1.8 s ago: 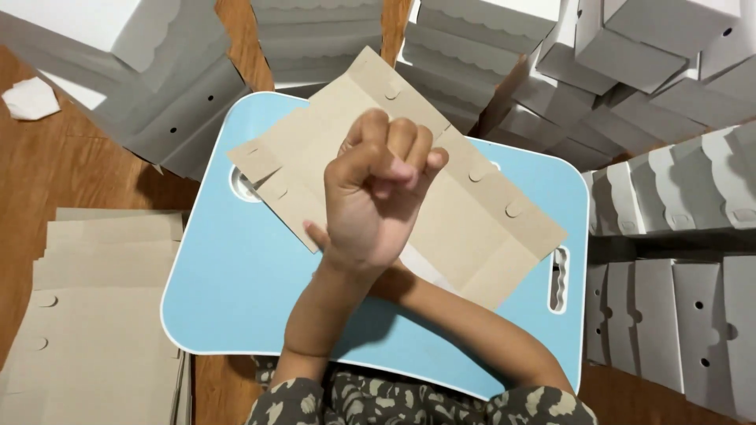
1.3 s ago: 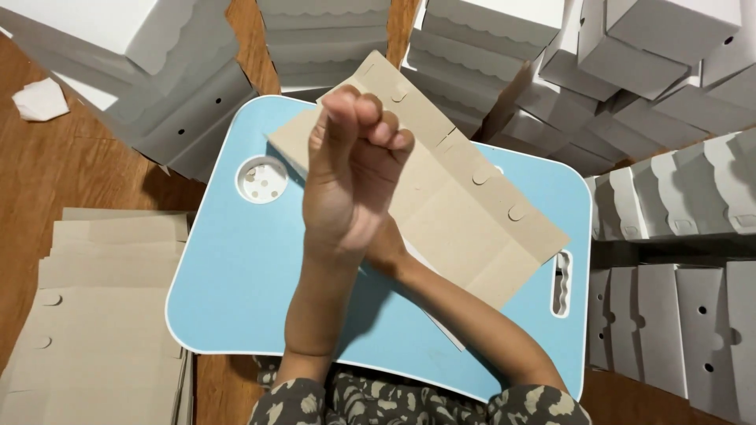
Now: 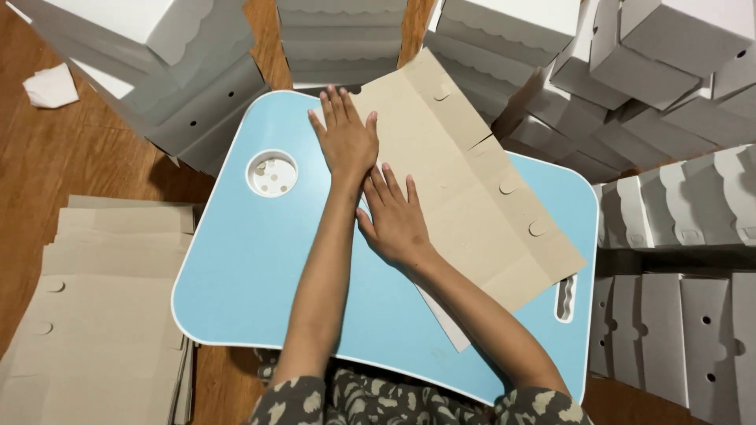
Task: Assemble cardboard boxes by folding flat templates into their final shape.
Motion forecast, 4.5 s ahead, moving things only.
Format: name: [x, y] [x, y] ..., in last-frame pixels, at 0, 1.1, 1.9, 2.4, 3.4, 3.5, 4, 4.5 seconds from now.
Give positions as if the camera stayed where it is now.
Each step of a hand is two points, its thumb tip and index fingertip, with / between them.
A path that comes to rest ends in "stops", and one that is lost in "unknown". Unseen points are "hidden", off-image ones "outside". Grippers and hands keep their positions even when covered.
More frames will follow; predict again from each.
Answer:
flat cardboard box template: [449, 195] [438, 194] [439, 192] [440, 192] [442, 195] [442, 195] [432, 192] [427, 195]
left hand: [374, 111]/[342, 92] [369, 108]/[342, 85] [366, 104]/[342, 86] [366, 105]/[342, 87] [366, 110]/[339, 85] [367, 111]/[337, 81] [364, 179]/[336, 132] [410, 365]/[444, 337]
right hand: [354, 209]/[363, 176] [393, 328]/[397, 279] [344, 266]/[356, 215] [341, 239]/[353, 193] [360, 286]/[367, 232] [356, 273]/[364, 221] [348, 244]/[354, 210] [353, 256]/[342, 217]

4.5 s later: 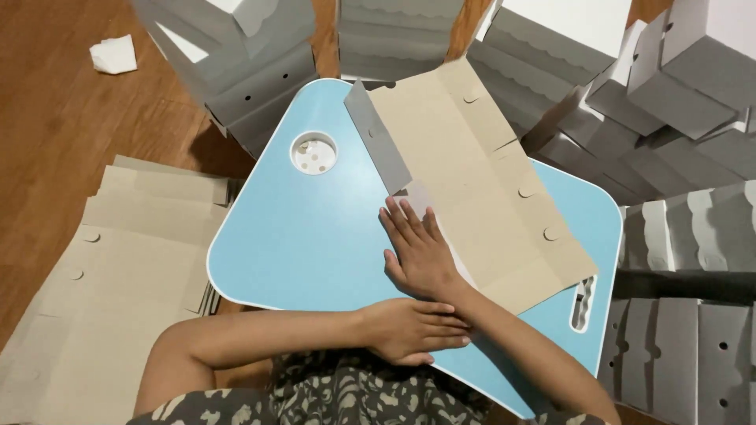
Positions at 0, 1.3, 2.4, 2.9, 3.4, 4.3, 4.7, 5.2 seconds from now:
flat cardboard box template: [469, 198] [481, 213] [476, 219] [496, 223] [438, 211] [433, 202] [435, 212] [439, 220]
left hand: [433, 363]/[468, 340] [466, 401]/[493, 368] [479, 393]/[504, 364] [478, 385]/[504, 364] [421, 327]/[425, 310] [449, 335]/[455, 279] [445, 350]/[446, 289] [449, 361]/[462, 300]
right hand: [387, 250]/[382, 210] [342, 215]/[339, 170] [355, 229]/[354, 184] [436, 271]/[427, 236] [547, 295]/[563, 264] [444, 315]/[469, 268] [505, 326]/[526, 296] [455, 328]/[488, 269]

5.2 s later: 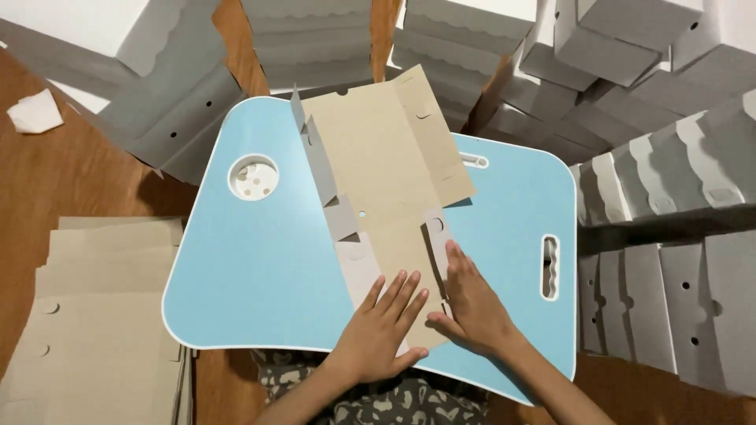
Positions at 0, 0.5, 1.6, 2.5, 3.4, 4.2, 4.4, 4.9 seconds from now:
flat cardboard box template: [392, 215] [385, 207] [422, 223] [412, 225] [414, 228] [415, 238] [415, 253] [385, 257]
left hand: [428, 350]/[428, 289] [430, 345]/[424, 284] [452, 370]/[451, 306] [454, 369]/[452, 306] [461, 368]/[453, 308] [466, 400]/[458, 323] [469, 408]/[467, 339] [466, 383]/[462, 323]
right hand: [427, 318]/[447, 254] [401, 260]/[420, 204] [444, 227]/[487, 196] [393, 156]/[417, 122] [424, 254]/[437, 214] [463, 298]/[478, 233] [453, 285]/[474, 220] [408, 241]/[408, 186]

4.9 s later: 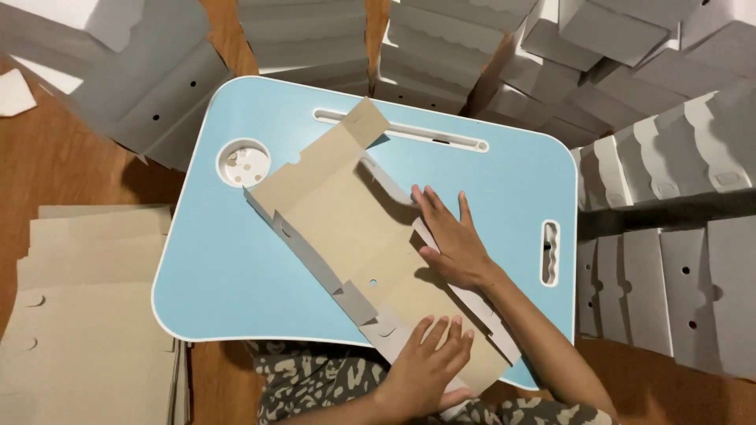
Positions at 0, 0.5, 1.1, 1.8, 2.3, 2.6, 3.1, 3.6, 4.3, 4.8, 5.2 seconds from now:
flat cardboard box template: [392, 266] [390, 266] [379, 273] [392, 260] [408, 244] [406, 244] [409, 242] [414, 225] [417, 214] [421, 197] [420, 205]
left hand: [475, 392]/[472, 332] [474, 395]/[471, 332] [468, 391]/[460, 334] [458, 362]/[458, 309] [395, 342]/[420, 346] [418, 400]/[399, 325] [367, 381]/[356, 356] [368, 319]/[366, 315] [395, 318]/[396, 261] [417, 289]/[416, 240] [364, 285]/[373, 247]
right hand: [419, 253]/[415, 191] [378, 186]/[386, 150] [312, 173]/[308, 132] [329, 165]/[325, 129] [378, 344]/[360, 287] [443, 394]/[438, 305] [460, 379]/[476, 356] [471, 306]/[479, 301] [449, 302]/[438, 264] [420, 283]/[415, 239] [438, 326]/[439, 267]

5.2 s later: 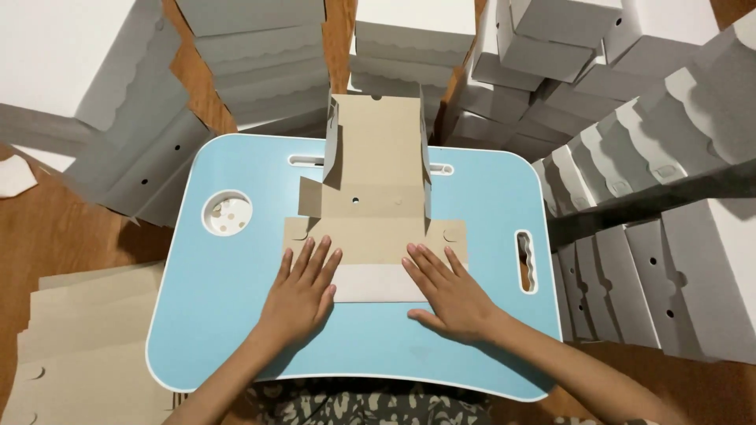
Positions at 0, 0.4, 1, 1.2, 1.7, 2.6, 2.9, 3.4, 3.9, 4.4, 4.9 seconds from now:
flat cardboard box template: [377, 209] [370, 199] [379, 220] [381, 215] [375, 198] [392, 203] [395, 201] [394, 201] [399, 204] [410, 211] [404, 206]
left hand: [334, 287]/[340, 253] [378, 275]/[368, 237] [354, 238]/[349, 201] [348, 234]/[350, 212] [328, 241]/[343, 215] [333, 222]/[309, 181] [318, 210]/[319, 187] [366, 238]/[374, 209] [381, 243]/[380, 209] [357, 220]/[337, 184] [406, 230]/[393, 190]
right hand: [406, 316]/[402, 263] [361, 333]/[367, 246] [379, 310]/[369, 281] [388, 271]/[411, 260] [396, 204]/[431, 198] [402, 196]/[445, 197] [437, 184]/[455, 207] [392, 219]/[388, 193] [384, 254]/[380, 211] [424, 290]/[424, 231] [376, 275]/[386, 203]

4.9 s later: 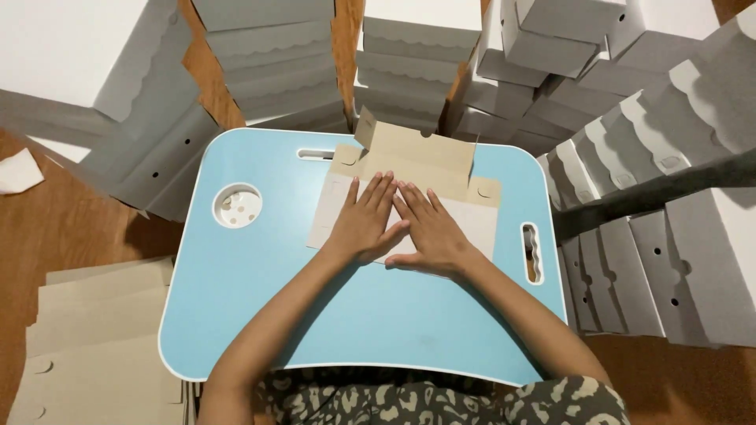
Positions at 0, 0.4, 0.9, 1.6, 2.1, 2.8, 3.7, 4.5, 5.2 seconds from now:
flat cardboard box template: [408, 201] [408, 200] [399, 207] [357, 224] [369, 210] [371, 211] [370, 218] [342, 251] [339, 250]
left hand: [409, 224]/[396, 185] [353, 201]/[332, 170] [309, 187]/[304, 160] [272, 190]/[283, 196] [331, 224]/[320, 197] [371, 243]/[355, 206] [371, 255]/[366, 219] [339, 211]/[318, 177] [328, 196]/[297, 168]
right hand: [380, 268]/[390, 197] [426, 273]/[437, 208] [430, 291]/[435, 205] [399, 305]/[377, 300] [367, 281]/[368, 224] [363, 274]/[363, 227] [357, 299]/[364, 238] [359, 333]/[347, 265] [340, 272]/[328, 227]

